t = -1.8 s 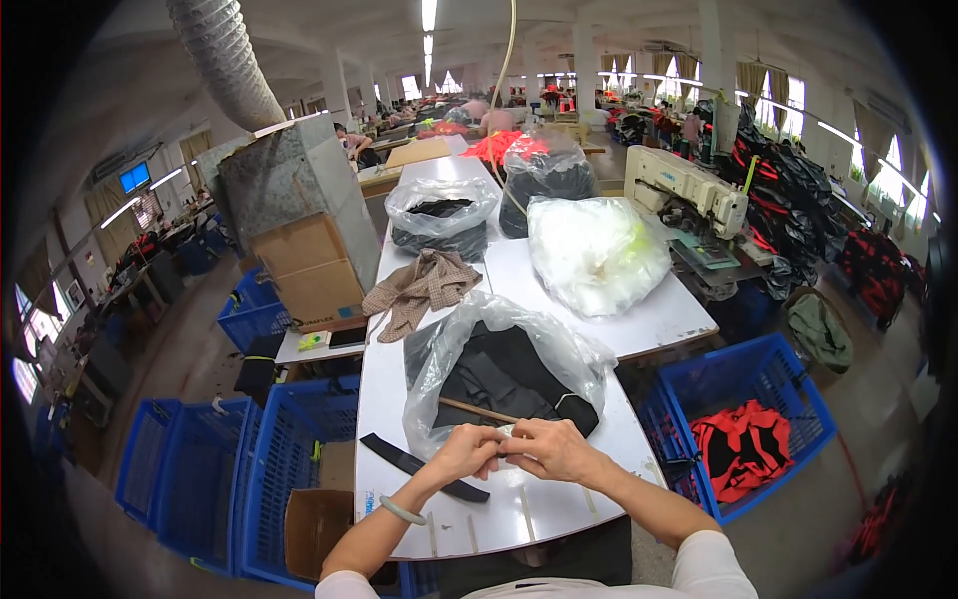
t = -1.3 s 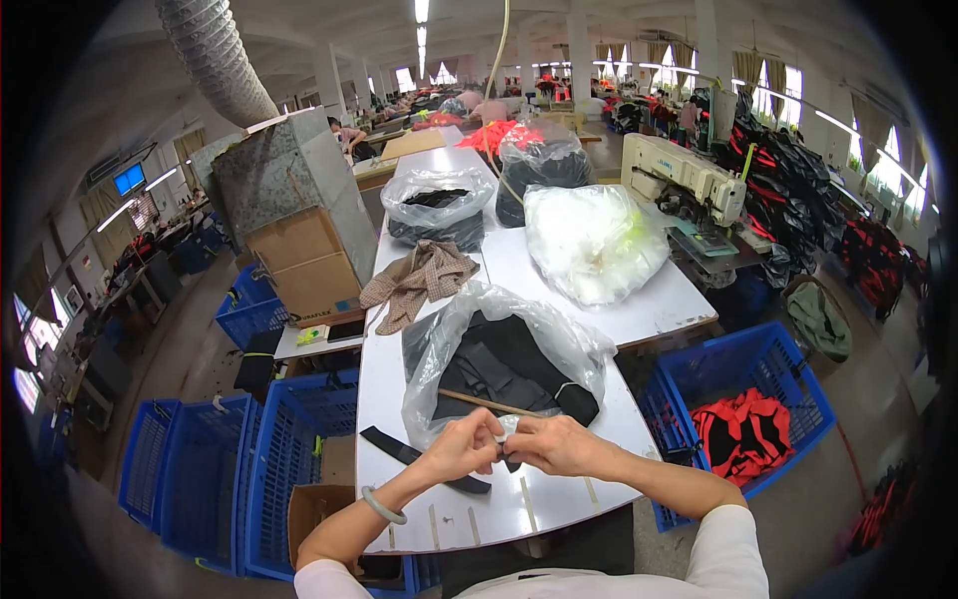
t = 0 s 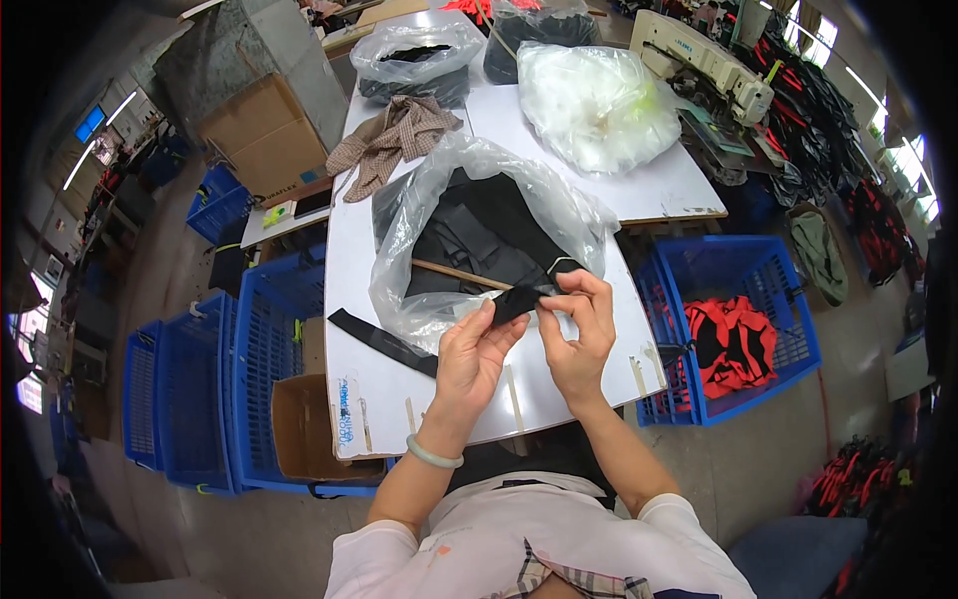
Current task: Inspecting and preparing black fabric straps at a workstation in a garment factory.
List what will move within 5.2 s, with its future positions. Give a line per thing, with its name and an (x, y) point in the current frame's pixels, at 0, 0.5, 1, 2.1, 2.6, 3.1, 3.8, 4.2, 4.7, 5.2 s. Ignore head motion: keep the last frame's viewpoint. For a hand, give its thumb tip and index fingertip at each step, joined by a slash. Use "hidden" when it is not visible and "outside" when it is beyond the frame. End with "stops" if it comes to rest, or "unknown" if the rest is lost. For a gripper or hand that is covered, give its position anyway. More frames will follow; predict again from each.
short black fabric sleeve: (522, 301) (508, 309) (510, 327) (466, 323) (472, 327) (468, 323) (464, 339) (442, 331) (425, 320) (431, 310)
left hand: (484, 301)/(502, 304) (481, 308)/(494, 310) (483, 318)/(483, 320) (413, 285)/(439, 320) (427, 293)/(456, 316) (439, 279)/(456, 311) (441, 291)/(454, 319) (430, 278)/(440, 315) (404, 271)/(421, 303) (461, 290)/(473, 326)
right hand: (547, 305)/(556, 292) (535, 321)/(543, 327) (529, 330)/(523, 355) (479, 332)/(486, 346) (473, 329)/(498, 344) (485, 331)/(487, 339) (478, 353)/(466, 360) (457, 379)/(444, 356) (480, 363)/(456, 336) (470, 363)/(454, 338)

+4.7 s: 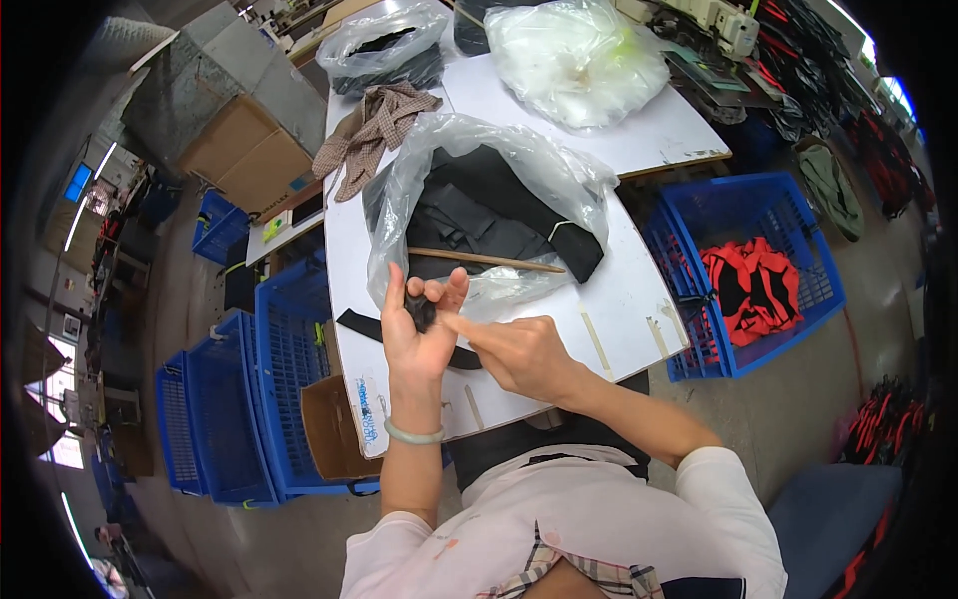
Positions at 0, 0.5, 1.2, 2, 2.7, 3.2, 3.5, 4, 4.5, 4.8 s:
short black fabric sleeve: (421, 311) (426, 300) (382, 298) (347, 302) (428, 269) (360, 287) (375, 267) (402, 264) (414, 298) (462, 309)
wooden stick: (485, 259) (485, 259) (485, 259) (489, 280) (407, 243) (431, 294) (451, 298) (454, 290) (483, 253) (486, 262)
left hand: (392, 265)/(413, 295) (452, 275)/(470, 310) (379, 275)/(391, 295) (323, 282)/(350, 295) (453, 268)/(474, 307) (380, 268)/(410, 298) (354, 275)/(414, 279) (396, 263)/(401, 284) (418, 296)/(414, 299) (472, 324)/(466, 327)
right hand: (483, 347)/(452, 324) (477, 346)/(456, 323) (484, 291)/(479, 276) (566, 322)/(572, 314) (490, 328)/(479, 325) (519, 348)/(506, 342) (529, 359)/(509, 363) (523, 360)/(509, 363) (544, 284)/(540, 271) (474, 270)/(468, 269)

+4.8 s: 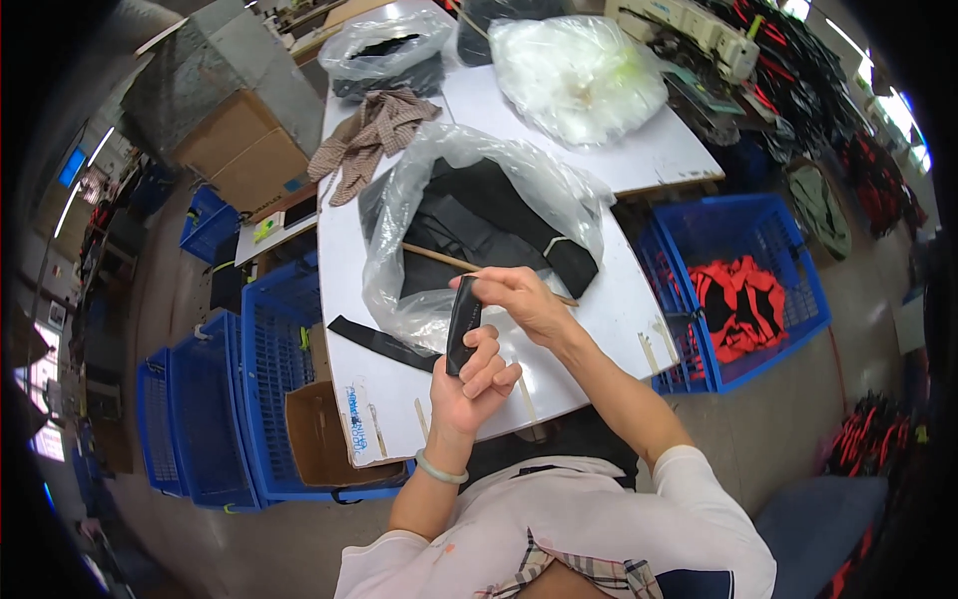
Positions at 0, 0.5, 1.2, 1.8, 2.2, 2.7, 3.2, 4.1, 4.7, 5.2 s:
short black fabric sleeve: (463, 325) (488, 356) (493, 347) (485, 341) (477, 336) (466, 328) (490, 337) (463, 333) (461, 323) (447, 328)
long black fabric strap: hidden hidden (506, 205) (531, 196) (591, 129) (560, 315) (555, 324) (503, 351) (510, 371) (499, 377)
left hand: (473, 341)/(467, 344) (501, 362)/(521, 372) (506, 347)/(527, 352) (542, 273)/(539, 258) (534, 247)/(546, 246) (483, 330)/(505, 307) (499, 331)/(529, 319) (481, 319)/(491, 309) (494, 326)/(500, 303) (452, 298)/(462, 323)
right hand: (476, 287)/(470, 285) (481, 318)/(488, 318) (511, 220)/(509, 212) (536, 196)/(534, 185) (610, 147)/(608, 133) (589, 321)/(594, 318) (552, 332)/(560, 321) (524, 366)/(530, 362) (503, 409)/(498, 362) (509, 417)/(497, 369)

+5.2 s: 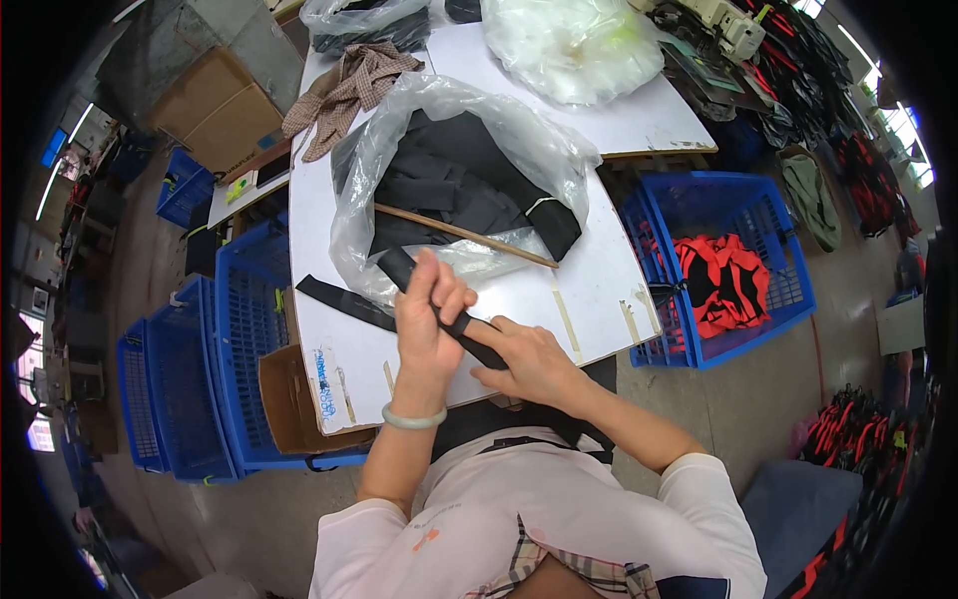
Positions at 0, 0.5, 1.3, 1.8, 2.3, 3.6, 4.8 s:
short black fabric sleeve: (415, 285) (420, 298) (492, 363) (505, 366) (493, 369) (437, 337) (335, 305)
long black fabric strap: (470, 338) (435, 303) (497, 354) (513, 341) (492, 338) (437, 340) (338, 306)
left hand: (421, 252)/(430, 279) (458, 269)/(456, 304) (556, 365)/(537, 349) (542, 373)/(545, 394) (517, 325)/(538, 349) (469, 349)/(482, 355) (441, 273)/(455, 276)
right hand: (480, 381)/(469, 330) (473, 351)/(468, 325) (518, 347)/(496, 313) (527, 290)/(530, 298) (490, 320)/(494, 319) (416, 296)/(422, 300) (465, 281)/(474, 271)

